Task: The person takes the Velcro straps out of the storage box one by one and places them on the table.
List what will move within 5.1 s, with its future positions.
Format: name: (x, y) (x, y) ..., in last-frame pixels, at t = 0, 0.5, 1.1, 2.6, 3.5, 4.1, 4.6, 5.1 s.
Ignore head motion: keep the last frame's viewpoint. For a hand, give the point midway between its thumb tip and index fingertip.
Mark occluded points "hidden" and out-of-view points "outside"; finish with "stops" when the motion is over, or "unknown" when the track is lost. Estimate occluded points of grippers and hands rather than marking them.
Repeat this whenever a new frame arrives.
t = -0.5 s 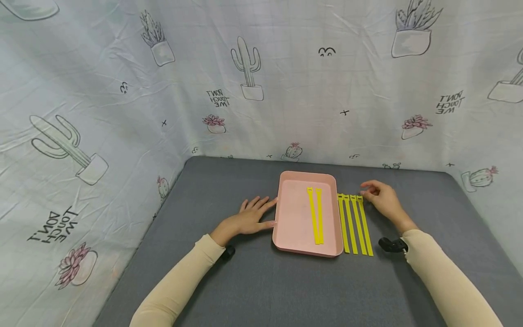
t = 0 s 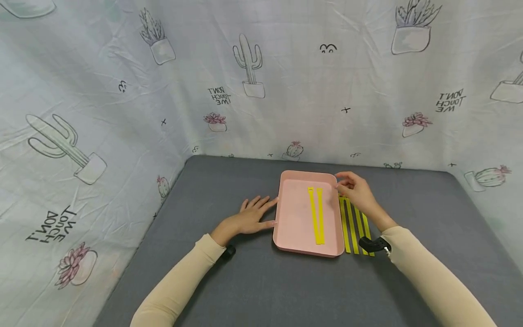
right hand: (334, 181) (312, 183) (311, 186) (309, 190) (307, 188) (308, 188) (308, 181) (306, 185)

